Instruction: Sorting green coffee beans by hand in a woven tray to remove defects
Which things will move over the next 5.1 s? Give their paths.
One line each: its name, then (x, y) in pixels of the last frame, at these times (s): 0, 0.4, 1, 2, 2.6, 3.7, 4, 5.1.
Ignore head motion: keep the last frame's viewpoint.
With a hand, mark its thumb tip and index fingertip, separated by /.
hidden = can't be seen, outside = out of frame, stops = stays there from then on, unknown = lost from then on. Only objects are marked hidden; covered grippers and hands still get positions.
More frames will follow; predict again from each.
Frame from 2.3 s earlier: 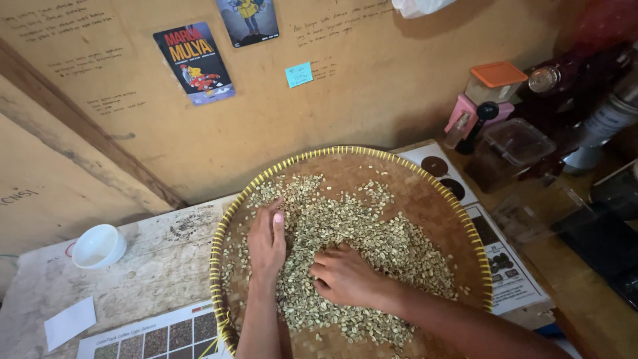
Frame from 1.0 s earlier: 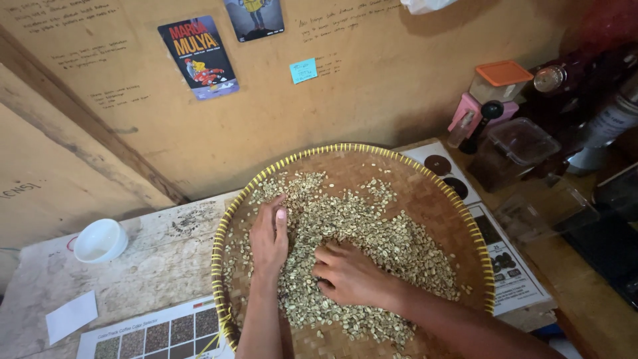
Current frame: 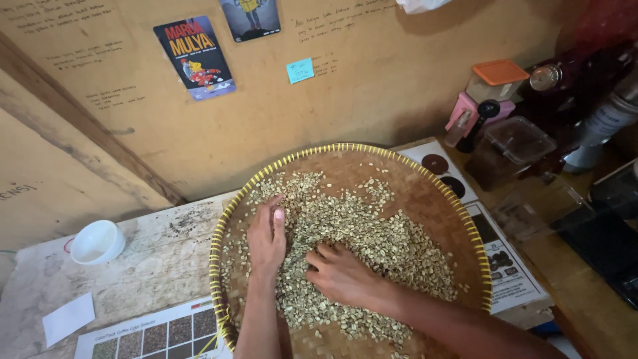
pile of green coffee beans: (344, 247) (350, 254) (350, 254) (338, 249) (348, 237) (345, 245) (351, 244) (350, 231)
left hand: (277, 214)/(282, 198) (280, 211)/(285, 199) (316, 227)/(315, 211) (275, 213)/(276, 202) (244, 213)/(246, 200) (306, 218)/(311, 210) (293, 213)/(299, 204) (229, 217)/(238, 202)
right hand: (319, 282)/(314, 276) (330, 254)/(326, 259) (550, 194)/(549, 190) (348, 265)/(331, 256) (282, 278)/(261, 263) (377, 280)/(379, 286) (353, 320)/(339, 313) (261, 288)/(238, 256)

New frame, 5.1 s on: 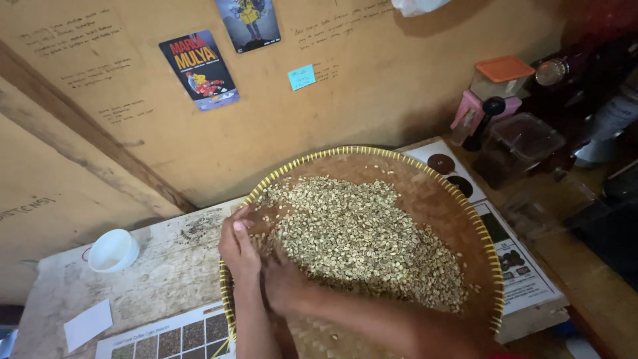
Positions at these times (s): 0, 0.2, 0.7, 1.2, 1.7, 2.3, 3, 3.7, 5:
pile of green coffee beans: (357, 234) (360, 235) (349, 251) (357, 258) (351, 255) (359, 246) (350, 260) (356, 254) (359, 249)
left hand: (237, 224)/(246, 209) (241, 221)/(253, 208) (283, 222)/(287, 209) (355, 237)/(361, 217) (330, 238)/(334, 225) (314, 223)/(312, 212) (305, 228)/(305, 222) (287, 224)/(289, 217) (303, 220)/(302, 211)
right hand: (270, 293)/(247, 263) (269, 262)/(277, 238) (347, 264)/(332, 248) (366, 238)/(359, 231) (369, 242)/(366, 237) (344, 316)/(327, 290) (333, 242)/(330, 232) (301, 247)/(298, 236) (374, 299)/(369, 299)

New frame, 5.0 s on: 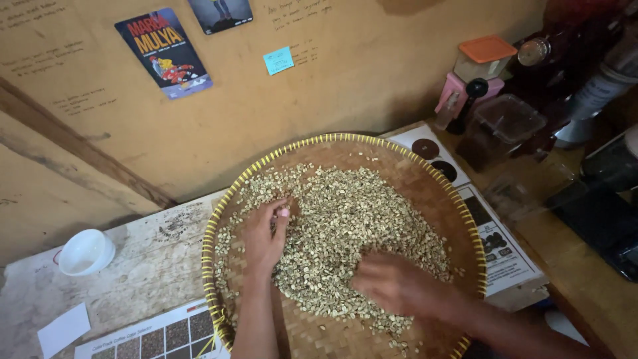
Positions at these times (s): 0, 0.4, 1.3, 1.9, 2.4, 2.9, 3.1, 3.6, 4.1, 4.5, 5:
left hand: (286, 210)/(286, 201) (285, 212)/(285, 203) (285, 211)/(284, 202) (283, 211)/(283, 203) (282, 210)/(284, 201) (283, 210)/(283, 199) (283, 210)/(284, 198) (284, 213)/(287, 203) (282, 212)/(283, 202) (285, 210)/(283, 200) (318, 231)/(321, 222)
right hand: (360, 286)/(355, 287) (395, 290)/(383, 291) (371, 332)/(357, 326) (368, 328)/(354, 324) (362, 328)/(345, 321) (361, 327)/(348, 319) (354, 333)/(351, 326) (533, 202)/(535, 177) (479, 209)/(480, 211) (394, 257)/(367, 255) (352, 255)/(353, 254)

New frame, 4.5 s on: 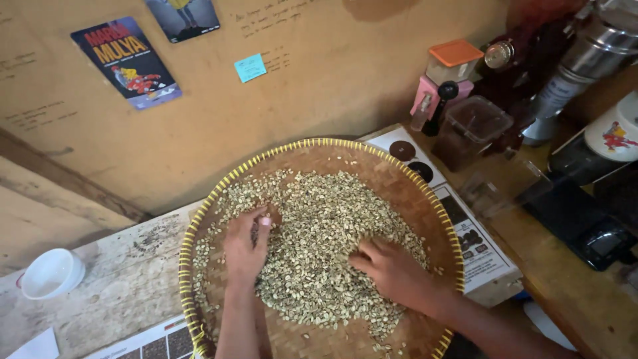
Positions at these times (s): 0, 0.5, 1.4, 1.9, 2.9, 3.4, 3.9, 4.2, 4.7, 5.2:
left hand: (265, 218)/(263, 208) (300, 237)/(303, 228) (291, 228)/(296, 218) (286, 222)/(286, 209) (284, 221)/(283, 204) stops
right hand: (377, 260)/(350, 259) (335, 260)/(336, 259) (319, 284)/(311, 271) (322, 305)/(296, 301) (296, 300)/(290, 294) (298, 301)/(293, 298) (301, 291)/(294, 289) (299, 292)/(297, 290) stops

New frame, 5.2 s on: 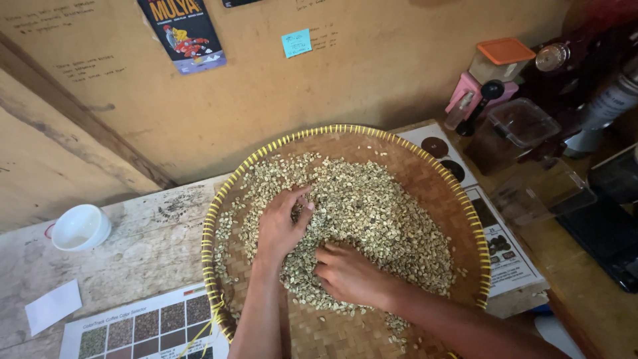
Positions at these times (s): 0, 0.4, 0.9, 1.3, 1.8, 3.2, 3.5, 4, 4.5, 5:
pile of green coffee beans: (354, 226) (355, 227) (356, 239) (356, 239) (339, 236) (346, 233) (346, 235) stops
left hand: (311, 202)/(310, 186) (310, 204)/(310, 186) (308, 207)/(306, 191) (307, 206)/(305, 190) (288, 200)/(283, 184) (282, 196)/(287, 185) (278, 197)/(284, 185) (283, 198)/(286, 187) stops
right hand: (319, 279)/(318, 276) (316, 281)/(312, 265) (444, 204)/(441, 211) (562, 188)/(553, 175) (382, 234)/(377, 210) outside/(301, 343) (350, 279)/(321, 276) (379, 285)/(365, 257) (369, 276)/(364, 275) (354, 281)/(352, 278)

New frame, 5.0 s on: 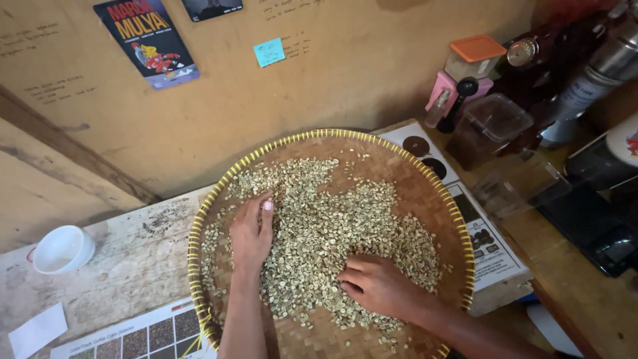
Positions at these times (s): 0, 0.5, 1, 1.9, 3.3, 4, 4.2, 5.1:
right hand: (342, 283)/(340, 280) (345, 283)/(341, 279) (343, 280)/(342, 277) (366, 254)/(359, 260) (352, 278)/(352, 293) (362, 261)/(360, 271) (366, 272)/(370, 282) (351, 294)/(350, 299)

